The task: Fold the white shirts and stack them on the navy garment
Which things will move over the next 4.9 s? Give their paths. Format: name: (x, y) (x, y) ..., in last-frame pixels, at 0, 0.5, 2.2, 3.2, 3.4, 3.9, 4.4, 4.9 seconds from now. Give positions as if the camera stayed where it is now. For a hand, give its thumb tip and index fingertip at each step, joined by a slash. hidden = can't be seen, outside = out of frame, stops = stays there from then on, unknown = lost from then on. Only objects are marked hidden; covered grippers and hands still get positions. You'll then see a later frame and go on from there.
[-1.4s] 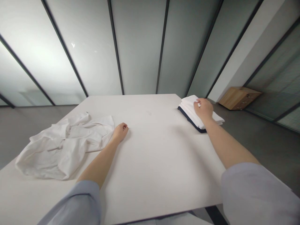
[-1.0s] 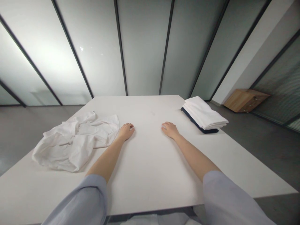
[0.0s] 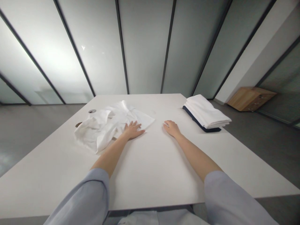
white long-sleeved button shirt: (112, 125) (146, 127) hidden (144, 134) (144, 135) (144, 148) (144, 153) (144, 147)
left hand: (144, 131)/(141, 127) (139, 125)/(134, 128) unknown
right hand: (165, 125)/(164, 123) (155, 132)/(156, 132) unknown

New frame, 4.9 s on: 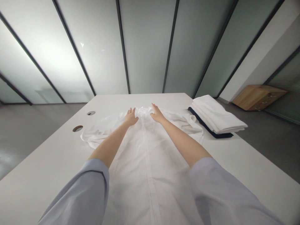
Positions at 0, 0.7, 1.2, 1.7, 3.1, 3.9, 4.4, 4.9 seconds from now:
white long-sleeved button shirt: (147, 156) (146, 153) (145, 153) (144, 150) (141, 151) (142, 147) (143, 144) (142, 144)
left hand: (137, 118)/(134, 109) (141, 131)/(135, 124) (140, 130)/(134, 123) (139, 129)/(134, 122) (137, 130)/(133, 122) (137, 129)/(135, 126) (138, 128)/(136, 124) (136, 126)/(136, 124)
right hand: (151, 114)/(150, 105) (168, 116)/(169, 111) (167, 117)/(167, 114) (159, 127)/(161, 122) (165, 120)/(166, 117) (164, 124)/(163, 120) (194, 121)/(194, 120) (169, 105)/(164, 108)

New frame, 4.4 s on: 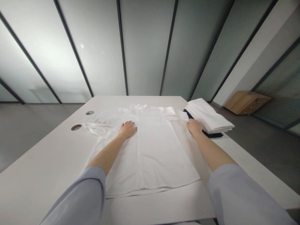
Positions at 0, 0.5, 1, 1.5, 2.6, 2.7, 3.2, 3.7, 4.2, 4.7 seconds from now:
left hand: (136, 128)/(135, 124) (134, 126)/(134, 124) (142, 129)/(138, 128) (136, 122)/(135, 121) (122, 131)/(118, 130) (126, 127)/(122, 126) (138, 139)/(134, 129) (136, 130)/(134, 125) (131, 144)/(134, 140) (134, 150)/(135, 144)
right hand: (189, 122)/(189, 121) (166, 106)/(161, 109) (163, 125)/(161, 122) (172, 121)/(170, 121) (169, 121)/(168, 122) (166, 122)/(164, 121) (156, 129)/(157, 124) (154, 128)/(152, 125) (151, 133)/(150, 130) (155, 128)/(154, 127)

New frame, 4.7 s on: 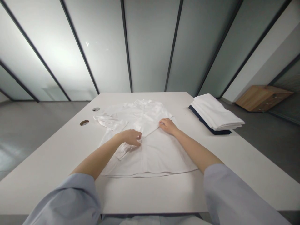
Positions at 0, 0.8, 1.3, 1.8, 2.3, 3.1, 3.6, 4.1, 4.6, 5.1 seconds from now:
white long-sleeved button shirt: (144, 134) (145, 134) (145, 134) (144, 134) (144, 134) (145, 135) (145, 136) (145, 136) (145, 143) (149, 160)
left hand: (139, 144)/(140, 139) (131, 127)/(131, 122) (115, 119)/(116, 121) (146, 111)/(148, 111) (132, 127)/(133, 117) (118, 118)/(119, 114) (115, 120)/(118, 117) (129, 118)/(130, 113) (138, 128)/(136, 122) (141, 122)/(139, 117)
right hand: (160, 124)/(159, 124) (157, 127)/(159, 120) (158, 127)/(159, 121) (154, 113)/(152, 111) (162, 112)/(161, 112) (173, 121)/(173, 122) (178, 129)/(176, 130) (172, 124)/(170, 124) (161, 137)/(162, 130) (158, 122)/(158, 119)

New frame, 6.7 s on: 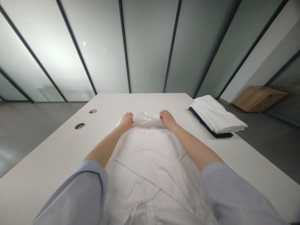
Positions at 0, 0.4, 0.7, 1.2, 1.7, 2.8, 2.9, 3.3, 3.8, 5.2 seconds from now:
white long-sleeved button shirt: (147, 173) (148, 174) (147, 174) (148, 166) (146, 149) (146, 127) (146, 128) (146, 124) (146, 124) (147, 132)
left hand: (132, 122)/(135, 119) (137, 122)/(138, 120) (143, 130)/(139, 122) (150, 138)/(146, 130) (147, 124)/(144, 118) (142, 136)/(139, 135) (141, 138)/(138, 138) (141, 140)/(139, 133) (148, 148)/(149, 143) (111, 133)/(114, 131)
right hand: (163, 117)/(159, 118) (160, 120)/(158, 116) (149, 129)/(151, 122) (151, 126)/(153, 119) (148, 140)/(151, 130) (162, 140)/(163, 137) (162, 141)/(163, 137) (163, 138)/(163, 132) (153, 152)/(152, 145) (197, 131)/(190, 132)

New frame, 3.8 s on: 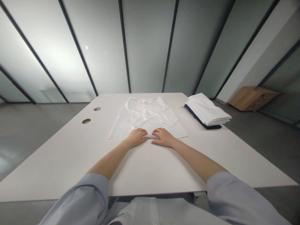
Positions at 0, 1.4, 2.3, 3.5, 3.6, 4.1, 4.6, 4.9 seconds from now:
white long-sleeved button shirt: (146, 118) (146, 124) (147, 136) (146, 129) (146, 129) (146, 129) (146, 123) (145, 122)
left hand: (148, 139)/(149, 135) (116, 124)/(118, 123) (120, 123)/(121, 123) (143, 119)/(138, 116) (139, 119)/(134, 116) (135, 120)/(131, 117) (148, 123)/(141, 120) (144, 122)/(144, 123)
right hand: (152, 142)/(152, 136) (190, 123)/(184, 124) (179, 122)/(177, 122) (150, 118)/(152, 115) (152, 119)/(155, 115) (159, 117)/(162, 114) (151, 118)/(150, 117) (147, 123)/(147, 122)

